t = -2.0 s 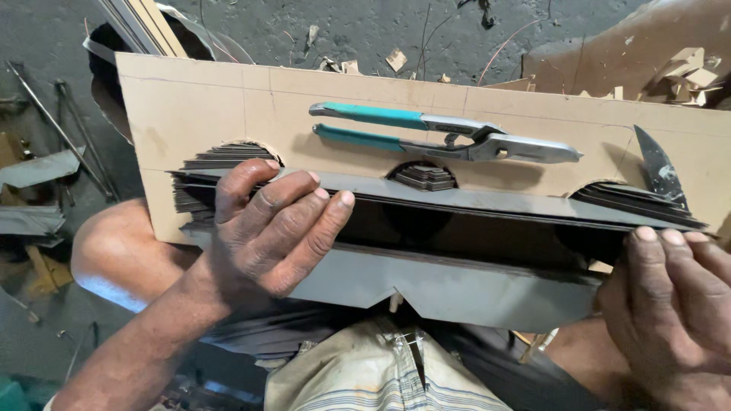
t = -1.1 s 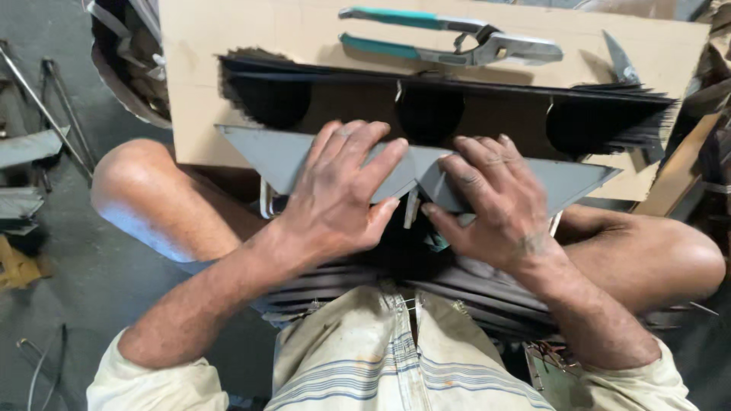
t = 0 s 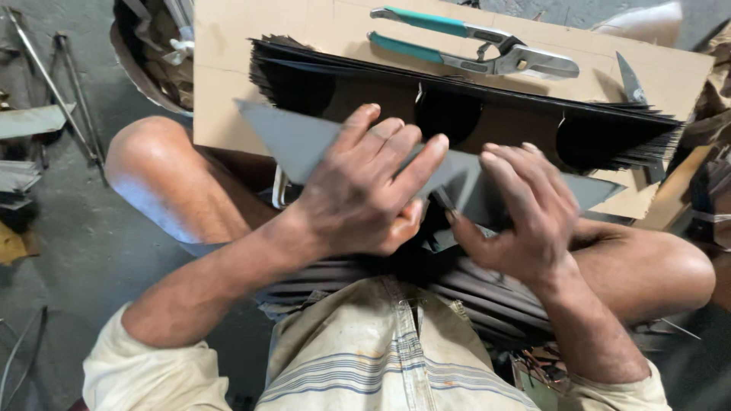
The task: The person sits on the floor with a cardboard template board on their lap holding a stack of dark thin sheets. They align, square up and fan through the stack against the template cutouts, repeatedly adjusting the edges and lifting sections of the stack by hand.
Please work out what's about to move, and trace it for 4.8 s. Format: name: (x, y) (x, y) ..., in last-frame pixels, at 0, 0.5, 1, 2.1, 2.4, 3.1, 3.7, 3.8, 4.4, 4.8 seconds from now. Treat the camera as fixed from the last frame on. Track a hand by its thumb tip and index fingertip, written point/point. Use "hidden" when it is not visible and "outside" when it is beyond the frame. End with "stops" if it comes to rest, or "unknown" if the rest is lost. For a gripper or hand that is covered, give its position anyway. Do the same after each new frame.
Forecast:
grey notched metal sheet: (440, 171) (425, 152) (351, 96) (326, 80) (315, 68) (306, 75) (307, 77) (309, 75) (409, 121) (424, 108)
left hand: (409, 202)/(435, 140) (271, 135)/(255, 115) (281, 121)/(208, 54) (276, 134)/(185, 63) (273, 121)/(199, 51) (274, 116)/(244, 94) (281, 122)/(249, 94) (275, 120)/(239, 79) (187, 79)/(209, 84) (188, 79)/(203, 85)
right hand: (458, 208)/(487, 158) (472, 166)/(461, 142) (390, 126)/(377, 93) (371, 126)/(358, 82) (360, 116)/(344, 70) (365, 119)/(335, 66) (357, 108)/(333, 69) (355, 107)/(335, 68) (513, 179)/(511, 147) (528, 159)/(536, 116)

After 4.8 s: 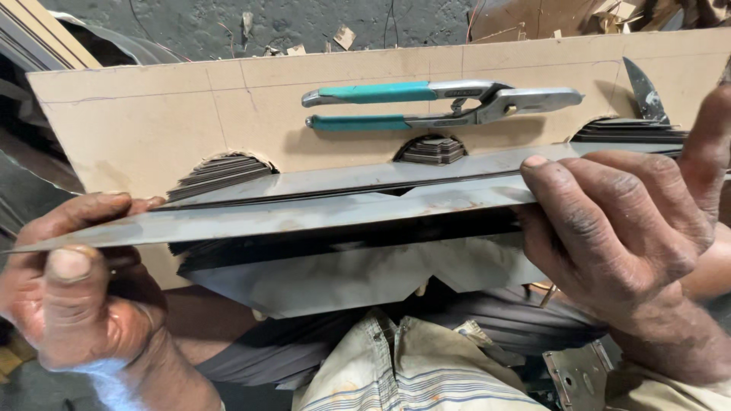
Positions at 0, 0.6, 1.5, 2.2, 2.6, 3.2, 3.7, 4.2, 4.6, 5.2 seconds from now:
grey notched metal sheet: (400, 205) (410, 200) (411, 195) (413, 192) (408, 191) (464, 187) (446, 184) (448, 190) stops
knife with black handle: (649, 100) (649, 100) (649, 100) (649, 100) (649, 100) (649, 100) (631, 168) (615, 227) (575, 233) (560, 233)
left hand: (84, 262)/(112, 228) (157, 225)/(125, 222) (153, 226)/(127, 220) (157, 226)/(133, 224) (145, 224)/(119, 212) (354, 256)/(334, 230) (354, 204)/(379, 183) (348, 203)/(373, 181) (356, 202)/(374, 180) (356, 206)/(374, 180)
right hand: (528, 206)/(532, 161) (546, 201)/(542, 159) (527, 197)/(530, 160) (521, 193)/(527, 156) (673, 131)/(701, 82) (636, 138)/(652, 112) (566, 245)/(577, 223) (577, 243)/(585, 219) (573, 248)/(579, 223) (576, 252)/(577, 223)

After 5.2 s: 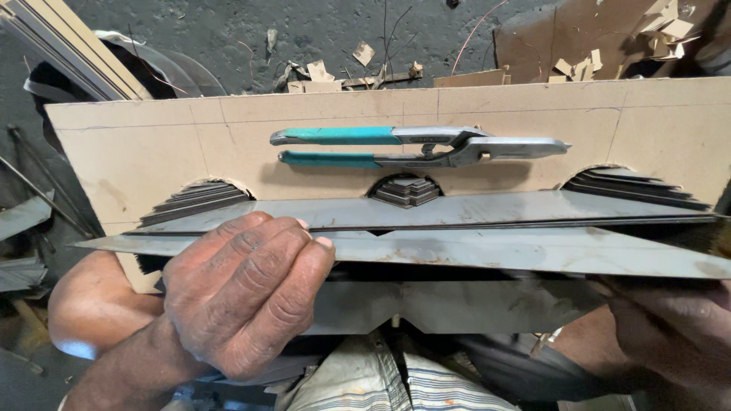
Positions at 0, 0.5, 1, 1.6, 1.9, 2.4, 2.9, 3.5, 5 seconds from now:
grey notched metal sheet: (405, 248) (402, 246) (397, 238) (396, 238) (396, 237) (392, 236) (403, 234) (400, 221) (401, 207)
knife with black handle: (560, 285) (547, 284) (545, 280) (549, 276) (547, 275) (596, 213) (652, 145) stops
left hand: (307, 255)/(321, 234) (315, 245)/(330, 230) (330, 244)/(337, 227) (330, 244)/(334, 229) (334, 246)/(335, 229) (329, 248)/(339, 227) (231, 258)/(254, 253) (184, 247)/(168, 224) (244, 241)/(207, 222)
right hand: (589, 301)/(592, 271) (600, 349)/(578, 313) (590, 336)/(567, 300) (596, 328)/(575, 298) (593, 331)/(572, 295) (598, 294)/(591, 260) (615, 254)/(623, 229) (607, 239)/(593, 220) (636, 220)/(634, 208)

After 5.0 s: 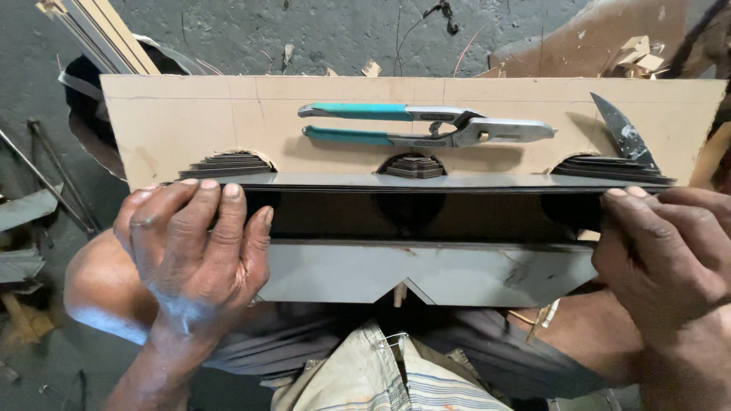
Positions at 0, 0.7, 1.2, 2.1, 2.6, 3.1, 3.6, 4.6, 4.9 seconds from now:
grey notched metal sheet: (405, 265) (405, 265) (407, 253) (407, 257) (406, 257) (413, 271) (426, 275) (414, 214) (417, 217)
left hand: (265, 210)/(236, 187) (310, 262)/(291, 218) (375, 293)/(389, 231) (371, 286)/(387, 230) (378, 290)/(389, 231) (361, 305)/(369, 281) (382, 301)/(383, 274) (551, 218)/(633, 175) (554, 212)/(635, 162)
right hand: (617, 209)/(614, 196) (517, 267)/(527, 250) (433, 293)/(431, 252) (429, 294)/(430, 229) (424, 288)/(427, 234) (445, 301)/(446, 296) (578, 291)/(598, 286) (612, 233)/(646, 216) (623, 240)/(655, 212)

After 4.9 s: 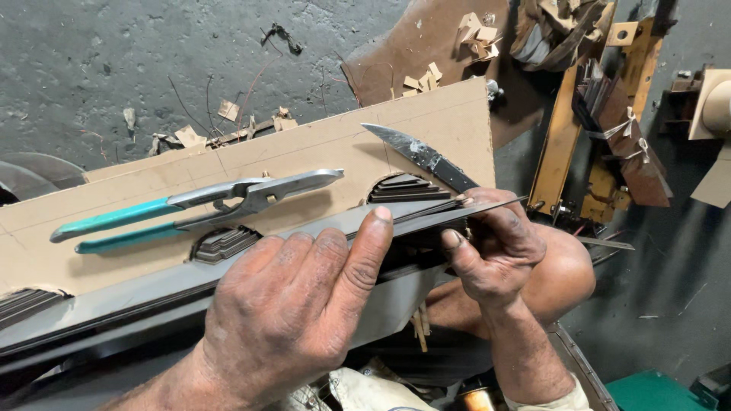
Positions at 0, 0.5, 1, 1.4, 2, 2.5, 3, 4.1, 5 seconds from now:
grey notched metal sheet: (206, 314) (204, 302) (227, 290) (238, 288) (225, 309) (254, 284) (262, 265) (223, 260) hidden
grey notched metal sheet: (394, 303) (394, 303) (394, 303) (394, 303) (394, 303) (394, 303) (394, 303) (394, 303) (265, 312)
left hand: (338, 265)/(376, 206) (345, 271)/(381, 208) (387, 267)/(428, 213) (392, 260)/(434, 210) (354, 250)/(395, 210) (146, 310)/(147, 294) (131, 303)/(129, 287) (120, 328)/(117, 305) (226, 391)/(185, 357)
right hand: (451, 242)/(468, 209) (450, 239)/(466, 210) (445, 237)/(459, 204) (442, 234)/(454, 210) (502, 238)/(535, 223) (448, 223)/(451, 212) (441, 225)/(439, 215) (435, 215)/(423, 206) (296, 370)/(265, 336)

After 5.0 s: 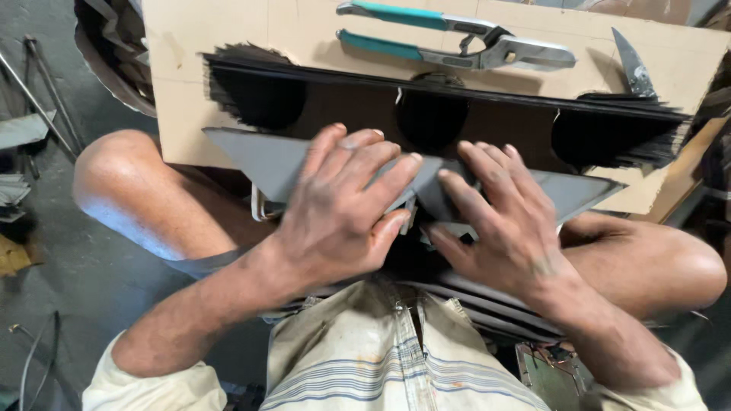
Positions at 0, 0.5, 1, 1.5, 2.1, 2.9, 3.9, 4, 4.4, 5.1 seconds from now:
grey notched metal sheet: (425, 177) (421, 174) (429, 176) (411, 174) (321, 144) (307, 83) (296, 93) (293, 92) (362, 112) (397, 126)
left hand: (400, 209)/(417, 147) (386, 200)/(406, 149) (400, 208)/(417, 134) (235, 160)/(199, 126) (200, 151)/(95, 94) (236, 118)/(134, 48) (235, 119)/(197, 105) (236, 118)/(196, 101) (143, 83)/(168, 52) (150, 90)/(161, 88)
right hand: (441, 230)/(451, 178) (435, 215)/(446, 168) (436, 212)/(444, 160) (463, 199)/(477, 174) (349, 156)/(324, 117) (329, 97)/(309, 40) (310, 79)/(277, 44) (303, 78)/(269, 42) (412, 123)/(403, 78) (518, 136)/(520, 81)

